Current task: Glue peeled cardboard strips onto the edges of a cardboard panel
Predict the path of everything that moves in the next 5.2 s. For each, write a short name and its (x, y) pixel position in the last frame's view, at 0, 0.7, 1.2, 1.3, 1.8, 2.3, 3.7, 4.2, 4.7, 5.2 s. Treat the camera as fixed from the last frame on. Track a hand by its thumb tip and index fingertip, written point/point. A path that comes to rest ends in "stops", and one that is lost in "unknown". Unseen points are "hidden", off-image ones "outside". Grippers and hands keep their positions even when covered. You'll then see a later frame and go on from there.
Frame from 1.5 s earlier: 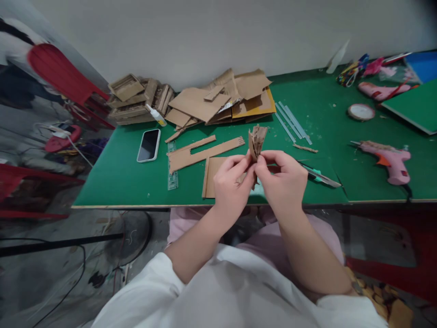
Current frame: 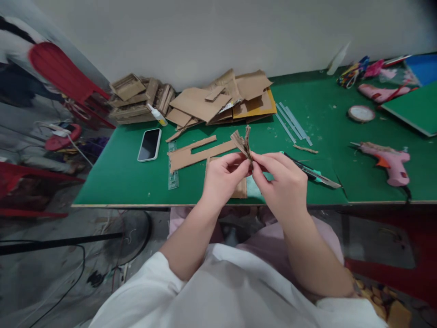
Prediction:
corrugated cardboard strip: (249, 152) (237, 159) (231, 161) (232, 161) (232, 161) (232, 161) (239, 160) (237, 160) (240, 157) (243, 153)
left hand: (253, 162)/(254, 157) (245, 168)/(244, 166) (238, 168)/(239, 163) (238, 167)/(239, 166) (236, 168)/(237, 170) (236, 168)/(237, 170) (241, 168)/(245, 167) (240, 165)/(243, 164) (241, 165)/(238, 159) (243, 166)/(240, 160)
right hand: (258, 164)/(250, 155) (247, 171)/(239, 161) (239, 173)/(232, 162) (239, 173)/(233, 162) (239, 174)/(234, 162) (239, 170)/(235, 162) (246, 167)/(245, 170) (245, 166)/(242, 167) (246, 170)/(241, 165) (248, 169)/(244, 165)

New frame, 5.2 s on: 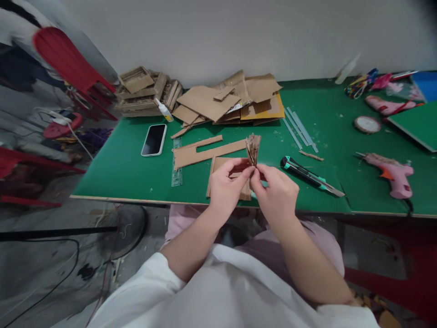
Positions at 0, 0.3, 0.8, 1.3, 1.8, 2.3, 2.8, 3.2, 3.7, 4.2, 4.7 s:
corrugated cardboard strip: (254, 155) (253, 156) (250, 157) (247, 158) (246, 157) (248, 159) (246, 158) (249, 159) (247, 157) stops
left hand: (254, 168)/(250, 162) (255, 169)/(251, 165) (253, 170)/(252, 164) (248, 170)/(250, 160) (247, 168)/(249, 161) (250, 171)/(251, 169) (248, 169)/(250, 167) (251, 169)/(251, 171) (251, 165)/(250, 164) stops

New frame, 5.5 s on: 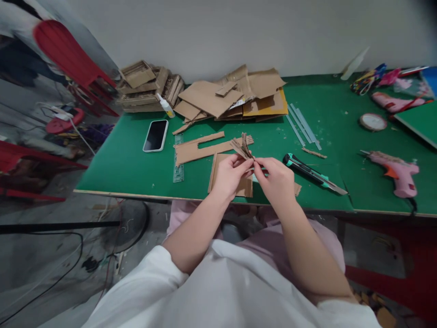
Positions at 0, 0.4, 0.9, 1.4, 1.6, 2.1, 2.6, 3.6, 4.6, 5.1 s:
left hand: (256, 161)/(253, 154) (255, 164)/(253, 154) (250, 161)/(249, 151) (251, 165)/(249, 153) (251, 165)/(249, 154) (247, 162)/(243, 150) (250, 164)/(244, 153) (252, 164)/(246, 150) (251, 165)/(252, 154) (253, 160)/(254, 156)

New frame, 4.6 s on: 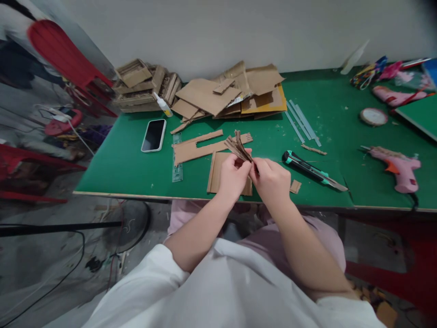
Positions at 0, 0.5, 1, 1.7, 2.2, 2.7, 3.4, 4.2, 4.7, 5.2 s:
corrugated cardboard strip: (244, 152) (244, 150) (244, 152) (246, 148) (265, 145) (265, 135) (261, 138) (245, 144) (241, 152) (239, 154)
thin brown cardboard liner strip: hidden hidden hidden (234, 153) (237, 162) (252, 135) (251, 137) (235, 137) (229, 149) (227, 150)
left hand: (249, 163)/(251, 151) (252, 158)/(252, 154) (249, 162)/(249, 159) (253, 157)/(251, 154) (253, 158)/(253, 151) (260, 165)/(258, 156) (256, 166)/(255, 155) (256, 163)/(252, 152) (249, 157)/(248, 153) (251, 160)/(248, 155)
right hand: (253, 164)/(253, 163) (253, 163)/(251, 158) (253, 163)/(250, 163) (256, 160)/(251, 159) (259, 156)/(255, 155) (262, 155)/(259, 155) (260, 163)/(255, 160) (259, 162)/(254, 159) (262, 162)/(254, 159) (259, 164)/(253, 161)

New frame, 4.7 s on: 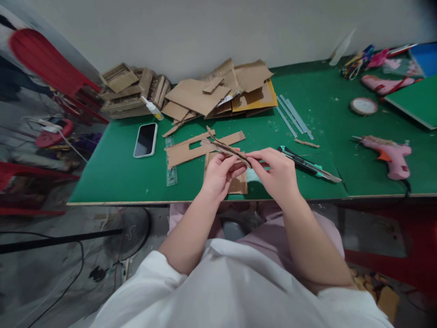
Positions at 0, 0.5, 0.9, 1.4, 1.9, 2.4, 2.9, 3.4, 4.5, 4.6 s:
corrugated cardboard strip: (231, 151) (230, 153) (232, 154) (230, 154) (230, 153) (232, 152) (237, 153) (273, 160) (275, 174) (276, 173)
thin brown cardboard liner strip: (218, 149) (217, 150) (218, 151) (219, 153) (219, 153) (220, 156) (223, 159) (259, 182) (239, 189) (238, 189)
left hand: (239, 156)/(238, 151) (242, 159)/(239, 153) (241, 157)/(242, 156) (242, 161)/(243, 166) (244, 159)/(244, 163) (244, 160)/(245, 161) (242, 157)/(245, 158) (237, 158)/(238, 151) (249, 164)/(249, 147) (248, 162)/(247, 146)
right hand: (253, 159)/(245, 157) (250, 162)/(244, 160) (249, 162)/(244, 159) (244, 163)/(241, 159) (245, 161)/(241, 159) (246, 159)/(243, 158) (247, 158)/(244, 150) (252, 157)/(250, 151) (248, 164)/(241, 158) (248, 164)/(241, 157)

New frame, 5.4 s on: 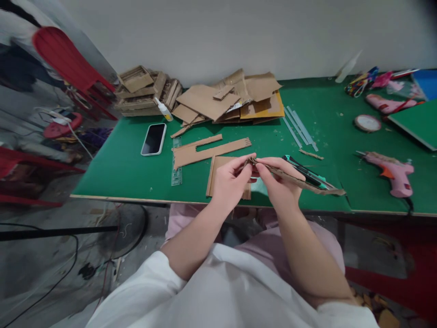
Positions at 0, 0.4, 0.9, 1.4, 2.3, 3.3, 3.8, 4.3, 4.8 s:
corrugated cardboard strip: (295, 180) (300, 165) (295, 153) (283, 155) (249, 138) (242, 125) (245, 124) (247, 118) (249, 123)
thin brown cardboard liner strip: (238, 188) (235, 185) (255, 164) (256, 159) stops
left hand: (256, 164)/(258, 154) (245, 157)/(248, 152) (260, 138)/(259, 131) (261, 161)/(257, 160) (238, 141)/(236, 133) (236, 141)/(239, 133) (233, 136)/(238, 133) stops
right hand: (260, 166)/(257, 162) (273, 156)/(274, 156) (273, 154)/(272, 152) (284, 150)/(281, 147) (269, 136)/(271, 138) (242, 139)/(237, 136) (246, 136)/(243, 135) (242, 140)/(239, 137) (265, 135)/(264, 138)

